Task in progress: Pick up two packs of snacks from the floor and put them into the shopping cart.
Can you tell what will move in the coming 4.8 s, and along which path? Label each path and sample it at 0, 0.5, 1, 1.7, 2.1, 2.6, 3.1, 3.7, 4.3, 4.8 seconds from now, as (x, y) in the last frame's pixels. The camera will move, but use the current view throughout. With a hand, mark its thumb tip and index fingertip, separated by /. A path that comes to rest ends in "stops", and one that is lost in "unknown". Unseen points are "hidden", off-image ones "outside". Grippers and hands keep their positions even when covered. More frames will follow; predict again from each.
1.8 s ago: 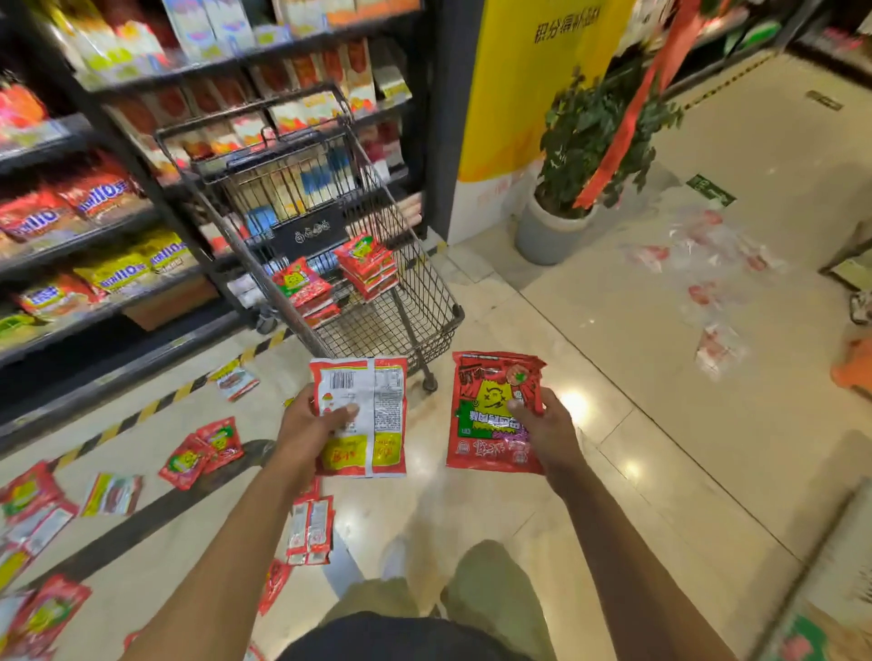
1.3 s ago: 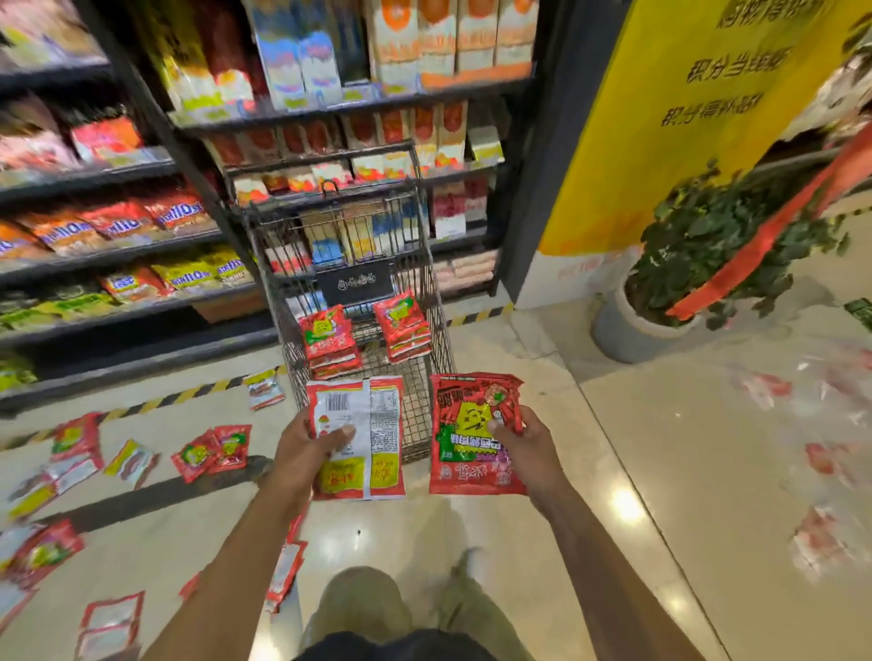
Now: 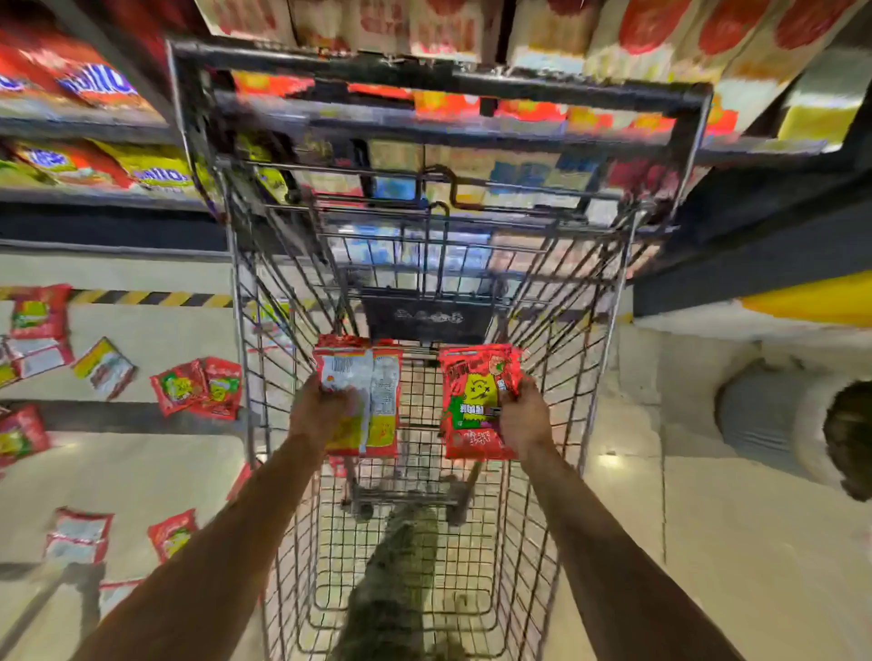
white and yellow snack pack: (360, 399) (350, 379) stops
white and yellow snack pack: (119, 596) (119, 596) (119, 596) (119, 596) (119, 596) (119, 596) (119, 596) (119, 596) (126, 602) (132, 609)
left hand: (363, 396)/(348, 386) (338, 367)/(309, 349) (353, 478)/(346, 414) outside outside outside outside outside (102, 624)/(93, 615) (109, 616)/(109, 608)
right hand: (497, 393)/(498, 383) (494, 384)/(514, 359) (486, 481)/(495, 425) outside outside outside outside outside (155, 566)/(180, 542) (161, 549)/(170, 539)

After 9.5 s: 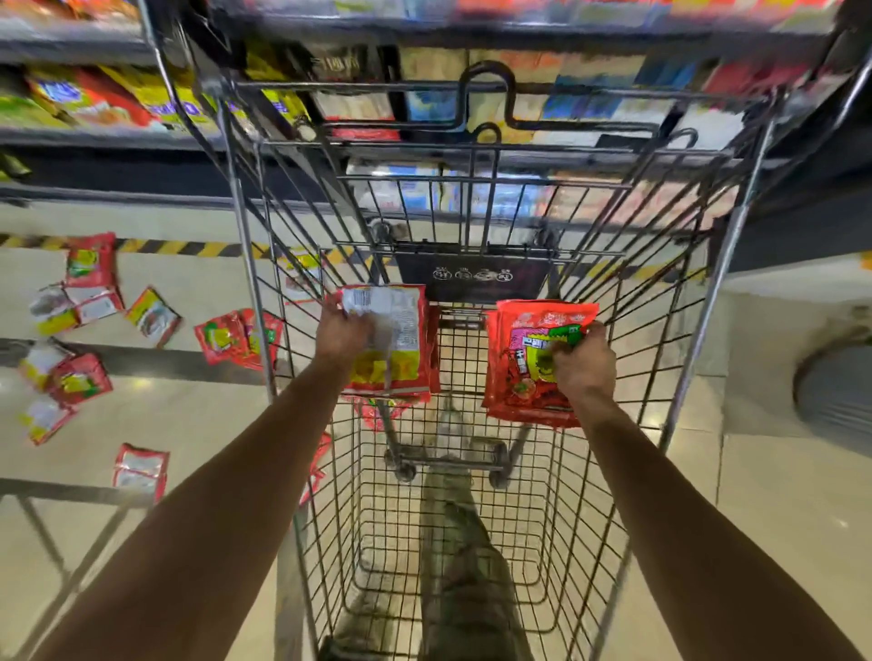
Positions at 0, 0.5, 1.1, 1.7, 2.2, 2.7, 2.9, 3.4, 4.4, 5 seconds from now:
white and yellow snack pack: (46, 417) (46, 417) (46, 417) (46, 417) (46, 417) (46, 417) (46, 417) (46, 417) (49, 414) outside
red snack pack with white back: (140, 470) (140, 470) (140, 470) (140, 470) (140, 470) (140, 470) (140, 470) (140, 470) (133, 468) (53, 510)
left hand: (369, 317)/(360, 316) (297, 454)/(288, 390) outside outside outside outside outside outside (48, 429)/(29, 402) outside
right hand: (559, 349)/(577, 335) (498, 420)/(525, 375) outside outside outside outside outside outside (125, 476)/(138, 451) (37, 513)/(59, 507)

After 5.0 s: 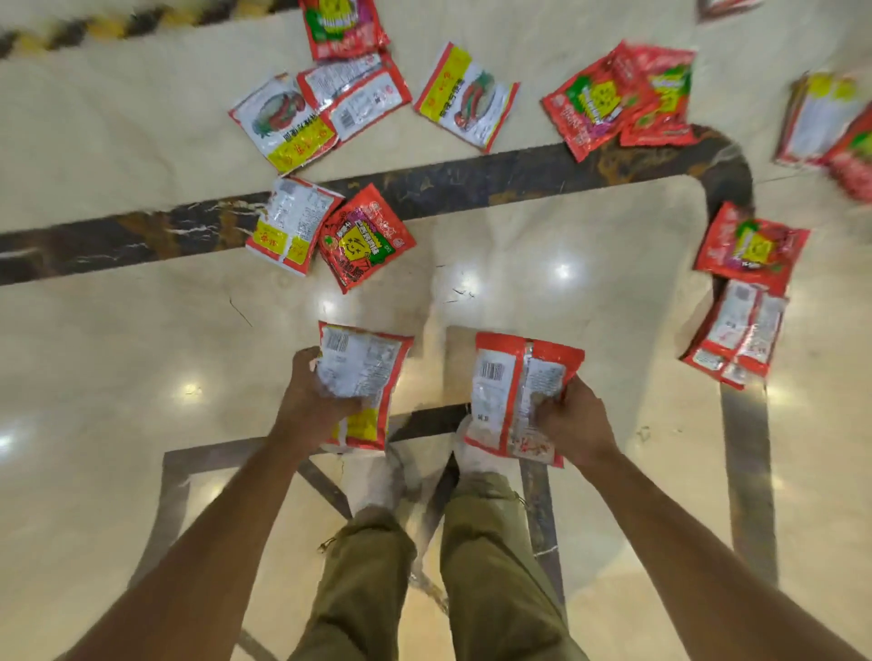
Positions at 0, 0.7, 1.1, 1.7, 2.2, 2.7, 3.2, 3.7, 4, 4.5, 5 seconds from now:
white and yellow snack pack: (358, 386) hidden hidden hidden hidden hidden hidden hidden hidden outside outside
red snack pack with white back: (522, 397) hidden hidden hidden hidden hidden hidden hidden hidden outside outside

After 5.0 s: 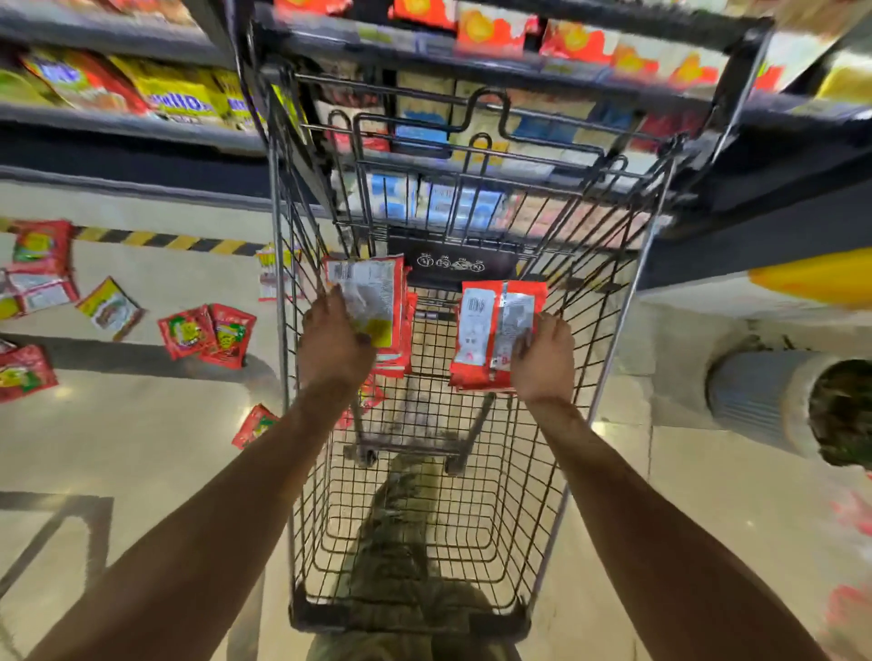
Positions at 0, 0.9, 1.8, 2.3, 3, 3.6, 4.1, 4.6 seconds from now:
red snack pack: (23, 372) (23, 372) (23, 372) (23, 372) (23, 372) (23, 372) (42, 386) (22, 395)
left hand: (367, 336)/(335, 293) outside outside outside outside outside outside outside
right hand: (520, 339)/(538, 326) outside outside outside outside outside (9, 388)/(19, 357) outside

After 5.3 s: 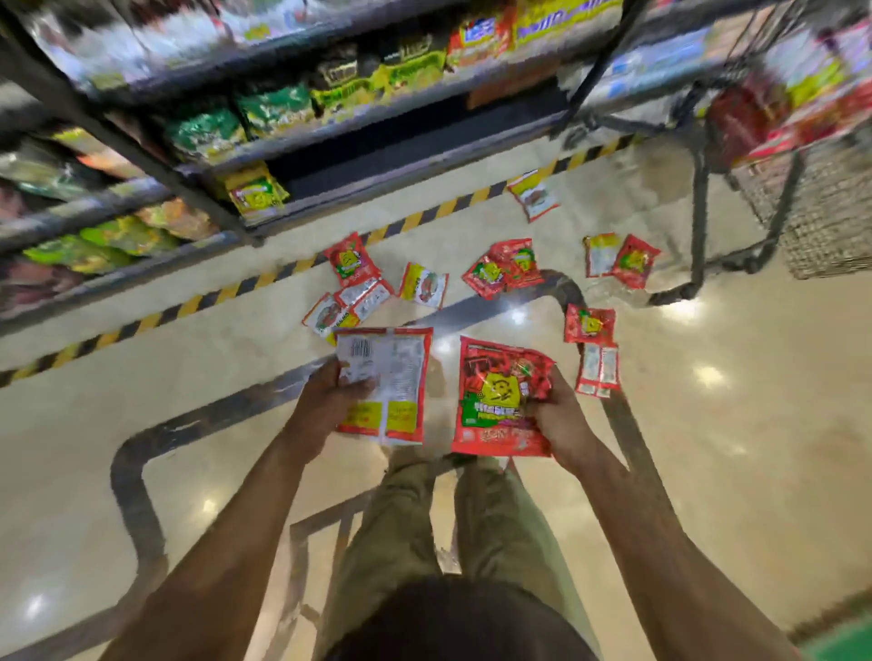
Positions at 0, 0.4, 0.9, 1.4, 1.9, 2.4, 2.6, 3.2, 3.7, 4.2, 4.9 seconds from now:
white and yellow snack pack: (381, 383) (591, 446) outside outside outside outside outside outside (869, 144) (763, 186) outside
red snack pack: (503, 398) (736, 506) outside outside outside outside outside outside outside (839, 162) outside
left hand: (380, 386)/(374, 360) (595, 454)/(582, 409) outside outside outside outside outside outside (871, 139)/(846, 138) (760, 175)/(743, 191) outside
right hand: (519, 416)/(516, 370) (756, 540)/(782, 483) outside outside outside outside outside outside outside (846, 153)/(833, 149) outside

